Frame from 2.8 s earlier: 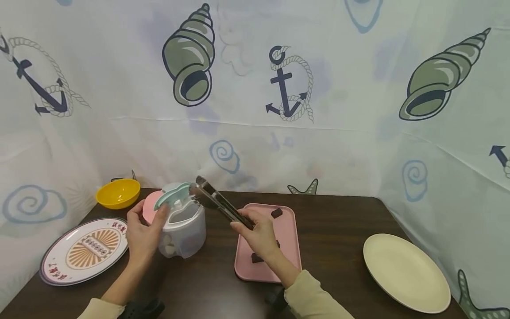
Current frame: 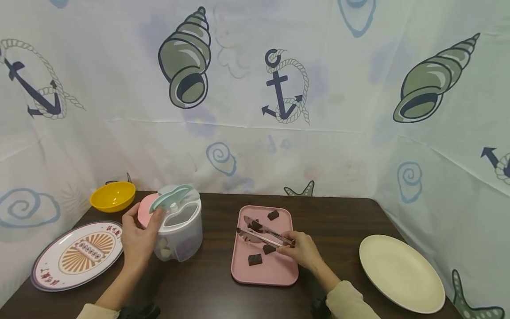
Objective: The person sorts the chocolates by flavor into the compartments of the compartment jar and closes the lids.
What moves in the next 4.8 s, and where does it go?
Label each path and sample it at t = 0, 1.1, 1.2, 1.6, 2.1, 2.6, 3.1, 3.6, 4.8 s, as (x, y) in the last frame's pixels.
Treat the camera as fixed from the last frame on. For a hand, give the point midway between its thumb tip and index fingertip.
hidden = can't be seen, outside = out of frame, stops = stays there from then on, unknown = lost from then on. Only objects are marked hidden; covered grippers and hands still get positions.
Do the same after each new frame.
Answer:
metal tongs: (267, 234) (270, 232) (270, 229) (271, 228) (272, 232) (269, 235) (270, 226) (220, 208) (232, 204)
reddish-brown chocolate piece: (248, 237) (248, 237) (248, 237) (248, 237) (248, 237) (253, 234) (252, 221) (194, 198) hidden
right hand: (273, 244) (275, 242) (275, 240) (277, 240) (278, 243) (276, 244) (276, 237) (228, 223) (238, 220)

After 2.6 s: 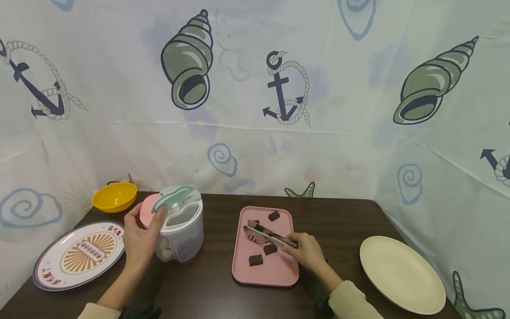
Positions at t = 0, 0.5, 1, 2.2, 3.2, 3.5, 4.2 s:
metal tongs: (270, 236) (271, 226) (221, 208) (234, 204) (316, 225) (316, 224) (321, 236)
reddish-brown chocolate piece: (254, 235) (253, 221) (196, 198) hidden hidden hidden hidden
right hand: (276, 245) (277, 238) (229, 223) (239, 220) (316, 234) (313, 220) (197, 198)

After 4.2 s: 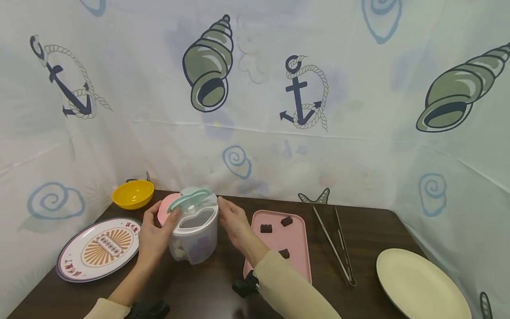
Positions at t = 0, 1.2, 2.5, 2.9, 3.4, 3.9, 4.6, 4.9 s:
left hand: (163, 206) (162, 209) (165, 222) (164, 225) (161, 225) (162, 230) (161, 226) (159, 226)
right hand: (211, 199) (207, 202) (202, 221) (203, 218) (200, 216) (197, 219) (195, 223) (194, 226)

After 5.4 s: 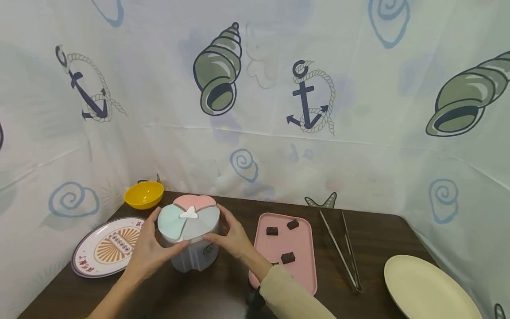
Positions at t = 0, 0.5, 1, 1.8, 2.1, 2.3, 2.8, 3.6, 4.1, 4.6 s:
metal tongs: (343, 249) (343, 249) (343, 249) (343, 249) (343, 249) (343, 249) (340, 230) (317, 235) (314, 252) (311, 254)
left hand: (168, 224) (166, 224) (166, 223) (162, 215) (161, 214) (163, 213) stops
right hand: (203, 219) (202, 221) (202, 221) (201, 222) (202, 221) (221, 214) (335, 228) (321, 244) (318, 259) (316, 261)

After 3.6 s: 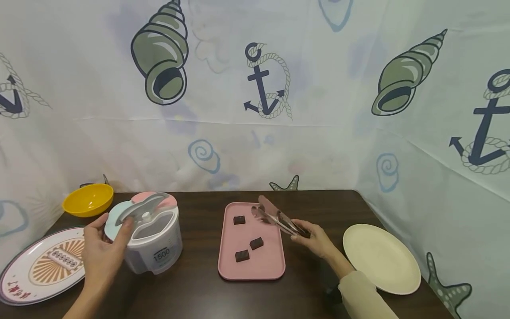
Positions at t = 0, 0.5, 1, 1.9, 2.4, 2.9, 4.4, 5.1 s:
metal tongs: (280, 221) (278, 238) (276, 239) (252, 221) (253, 232) (253, 232) (177, 225) (246, 226)
dark chocolate piece: (257, 243) (257, 243) (255, 240) (230, 235) (230, 235) (232, 232) hidden hidden
right hand: (285, 228) (283, 243) (282, 244) (258, 228) (261, 237) (260, 237) (189, 232) (252, 233)

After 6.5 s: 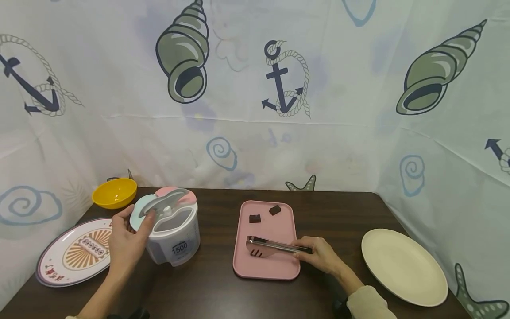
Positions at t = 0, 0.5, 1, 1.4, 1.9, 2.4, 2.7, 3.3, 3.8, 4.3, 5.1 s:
metal tongs: (278, 246) (268, 226) (205, 211) (195, 218) (195, 220) (243, 206) (270, 215) (272, 221) (271, 220) (271, 214) (201, 216)
dark chocolate piece: (256, 249) (245, 220) (176, 208) hidden hidden hidden hidden hidden hidden hidden hidden
dark chocolate piece: (255, 218) (255, 218) (255, 218) (255, 218) (255, 218) (255, 218) (255, 218) (255, 218) (255, 218) (255, 208) (172, 210)
right hand: (285, 249) (274, 234) (216, 224) (204, 228) (203, 229) (247, 217) (272, 223) (277, 229) (276, 228) (277, 224) (211, 226)

